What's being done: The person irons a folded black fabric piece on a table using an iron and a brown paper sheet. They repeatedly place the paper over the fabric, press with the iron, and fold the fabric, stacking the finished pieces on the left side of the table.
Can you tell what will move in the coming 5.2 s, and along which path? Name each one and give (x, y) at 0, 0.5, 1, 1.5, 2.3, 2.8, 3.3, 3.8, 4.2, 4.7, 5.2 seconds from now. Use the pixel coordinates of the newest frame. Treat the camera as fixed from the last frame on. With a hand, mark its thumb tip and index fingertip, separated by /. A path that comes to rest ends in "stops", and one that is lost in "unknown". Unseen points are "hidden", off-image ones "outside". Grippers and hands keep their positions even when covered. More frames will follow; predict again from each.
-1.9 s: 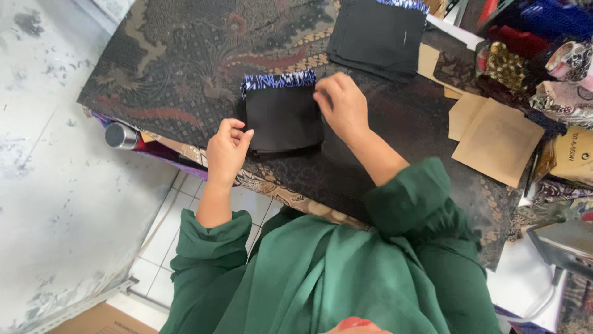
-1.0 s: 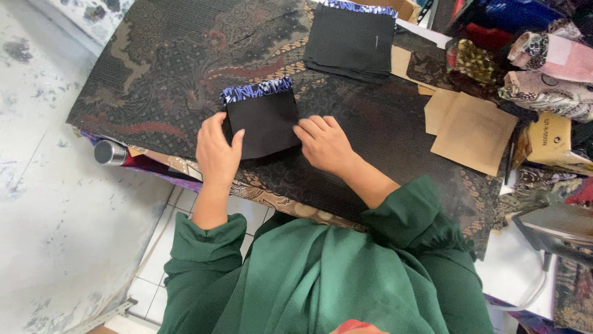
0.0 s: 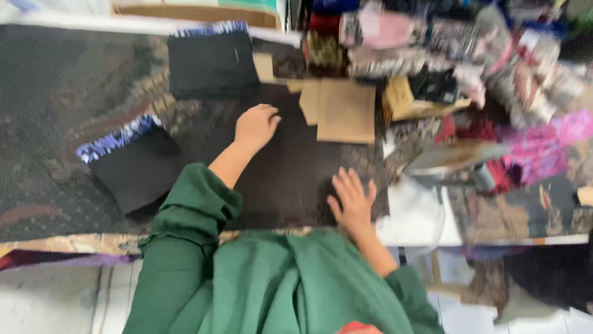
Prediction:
grey clothes iron: (458, 164) (458, 164) (458, 164) (458, 164) (346, 181) (363, 200) (451, 176) (451, 182) stops
square brown paper sheet: (347, 112) (347, 112) (347, 112) (347, 112) (347, 112) (347, 112) (347, 112) (347, 112) (354, 110) (287, 158) (283, 159)
black fabric piece with blue patterned trim: (212, 59) (208, 63) (231, 88) (293, 165) (290, 169) (290, 169) (298, 170) (318, 166) (290, 156) (282, 157) (282, 157)
left hand: (276, 118)/(274, 113) (233, 74)/(226, 76) (255, 89)/(246, 94) (300, 197)/(302, 170) (295, 202)/(292, 172) (295, 201)/(292, 171) (283, 144)/(281, 128) (291, 143)/(289, 139) (292, 209)/(291, 181) (250, 174)/(248, 151) (262, 196)/(260, 171)
right hand: (330, 197)/(336, 178) (333, 196)/(338, 183) (333, 196)/(337, 184) (424, 200)/(470, 217) (321, 172)/(343, 166) (340, 191)/(362, 186) (491, 189)/(480, 180) (363, 153)/(373, 133) (360, 133)/(352, 121) (285, 197)/(280, 175) (288, 195)/(286, 175)

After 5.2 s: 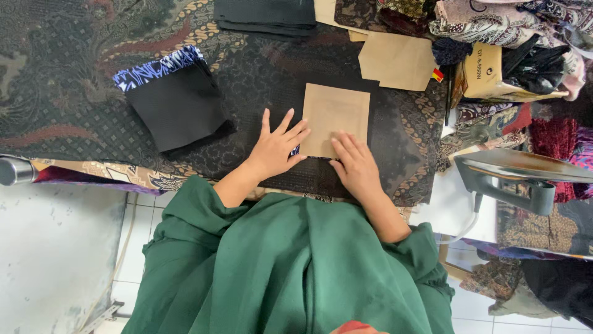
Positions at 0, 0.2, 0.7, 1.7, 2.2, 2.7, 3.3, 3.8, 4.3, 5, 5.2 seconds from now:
left hand: (304, 157)/(307, 130) (304, 158)/(308, 133) (304, 160)/(307, 122) (304, 161)/(308, 139) (304, 160)/(308, 139) (312, 158)/(309, 140) (339, 151)/(352, 122) (339, 151)/(351, 123) (340, 155)/(350, 124) (331, 150)/(369, 137) (339, 152)/(367, 136)
right hand: (333, 161)/(335, 139) (347, 163)/(348, 145) (350, 166)/(356, 151) (358, 165)/(359, 156) (358, 163)/(360, 155) (359, 164)/(360, 155) (370, 142)/(376, 132) (375, 93)/(381, 89) (366, 143)/(376, 143) (354, 171)/(361, 153) (361, 183)/(367, 163)

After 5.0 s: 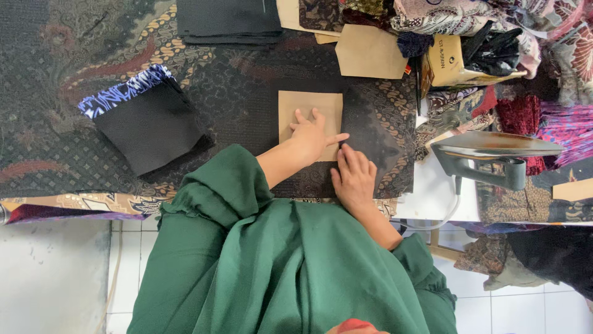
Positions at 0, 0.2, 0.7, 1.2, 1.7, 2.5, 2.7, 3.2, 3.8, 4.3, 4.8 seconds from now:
grey clothes iron: (491, 157) (491, 157) (484, 129) (369, 171) (362, 154) (361, 146) (362, 149) (362, 149) (367, 136) (366, 123) (360, 112)
left hand: (310, 150)/(345, 134) (318, 152)/(344, 133) (320, 152)/(341, 133) (320, 153)/(342, 132) (315, 152)/(329, 130) (318, 105)/(317, 104) (341, 84)/(332, 79) (342, 89)/(341, 86) (336, 116)/(338, 103) (291, 93)/(294, 87) (283, 100)/(287, 94)
right hand: (334, 170)/(339, 151) (343, 180)/(346, 160) (495, 137)/(519, 131) (366, 139)/(384, 133) (356, 128)/(373, 121) (353, 113)/(370, 107) (354, 113)/(370, 107) (352, 117)/(369, 110) (366, 108)/(384, 101) (353, 103)/(366, 86) (328, 83)/(349, 80)

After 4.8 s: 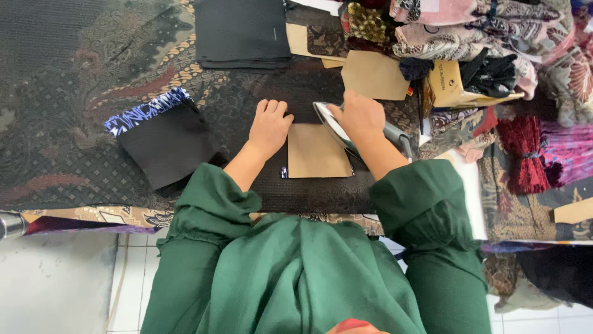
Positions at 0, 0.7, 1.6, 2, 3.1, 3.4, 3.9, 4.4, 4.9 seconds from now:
grey clothes iron: (359, 135) (326, 127) (333, 128) (335, 129) (316, 117) stops
black fabric piece with blue patterned trim: (314, 145) (305, 150) (309, 150) (309, 149) (304, 154) (303, 154) (312, 154) (315, 156) (309, 152)
left hand: (286, 123)/(290, 118) (280, 156)/(268, 157) (272, 120)/(270, 127) (277, 120)/(275, 120) (281, 164)/(277, 155) (282, 173)/(280, 166) (295, 189)/(284, 167) (306, 196)/(325, 167) (304, 198)/(332, 164)
right hand: (329, 108)/(349, 105) (293, 113)/(308, 104) (300, 114)/(315, 107) (302, 119)/(316, 109) (287, 116)/(292, 90) (311, 182)/(306, 166) (343, 193)/(338, 175) (339, 200)/(334, 186) (327, 146)/(330, 131)

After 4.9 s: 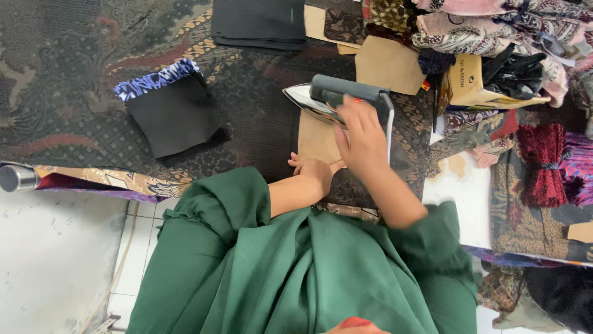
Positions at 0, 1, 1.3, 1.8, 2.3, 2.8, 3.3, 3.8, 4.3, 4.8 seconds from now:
grey clothes iron: (335, 102) (300, 115) (304, 118) (310, 127) (400, 160) (510, 174) (489, 172) stops
square brown paper sheet: (321, 136) (321, 136) (321, 136) (321, 136) (321, 136) (321, 136) (331, 136) (355, 163) (423, 143) (423, 143)
left hand: (311, 184)/(343, 154) (322, 195)/(337, 175) (322, 199)/(320, 195) (280, 173)/(287, 161) (289, 170)/(296, 160) (292, 147)/(295, 139) (306, 119)/(302, 94) (304, 118)/(301, 97) (290, 159)/(288, 153) (289, 169)/(296, 161)
right hand: (339, 131)/(343, 115) (290, 138)/(295, 129) (297, 144)/(302, 136) (301, 153)/(306, 142) (414, 152)/(420, 152) (582, 197)/(563, 178) (319, 164)/(311, 137) (376, 187)/(368, 174) (362, 162)/(362, 144) (348, 177)/(351, 160)

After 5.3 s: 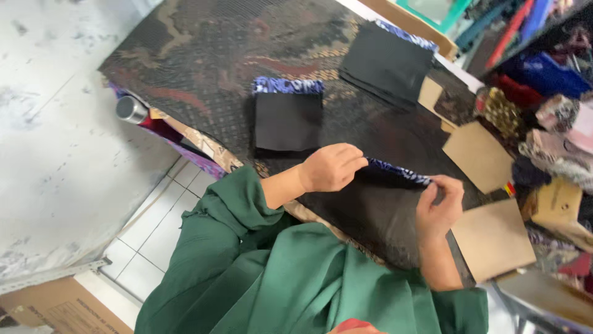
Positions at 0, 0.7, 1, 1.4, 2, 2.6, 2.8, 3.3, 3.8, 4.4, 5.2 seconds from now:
black fabric piece with blue patterned trim: (389, 193) (293, 116) (293, 115) (296, 109) stops
black fabric piece with blue patterned trim: (389, 63) (389, 63) (389, 63) (389, 63) (389, 63) (389, 63) (389, 63) (389, 63) (389, 63) (391, 56) (399, 73)
left hand: (354, 169)/(364, 162) (265, 94)/(255, 76) (269, 96)/(257, 80) (287, 142)/(291, 134) (281, 127)/(284, 121) (265, 137)/(261, 129) (267, 134)/(257, 137) (292, 120)/(272, 83) (352, 151)/(356, 136) (401, 80)/(394, 79) (421, 79)/(412, 80)
right hand: (432, 184)/(434, 179) (324, 87)/(321, 72) (326, 105)/(325, 90) (319, 147)/(320, 142) (313, 143)/(313, 135) (328, 146)/(322, 140) (330, 146)/(321, 139) (300, 125)/(313, 86) (409, 170)/(445, 150) (424, 244)/(451, 234) (438, 248)/(471, 245)

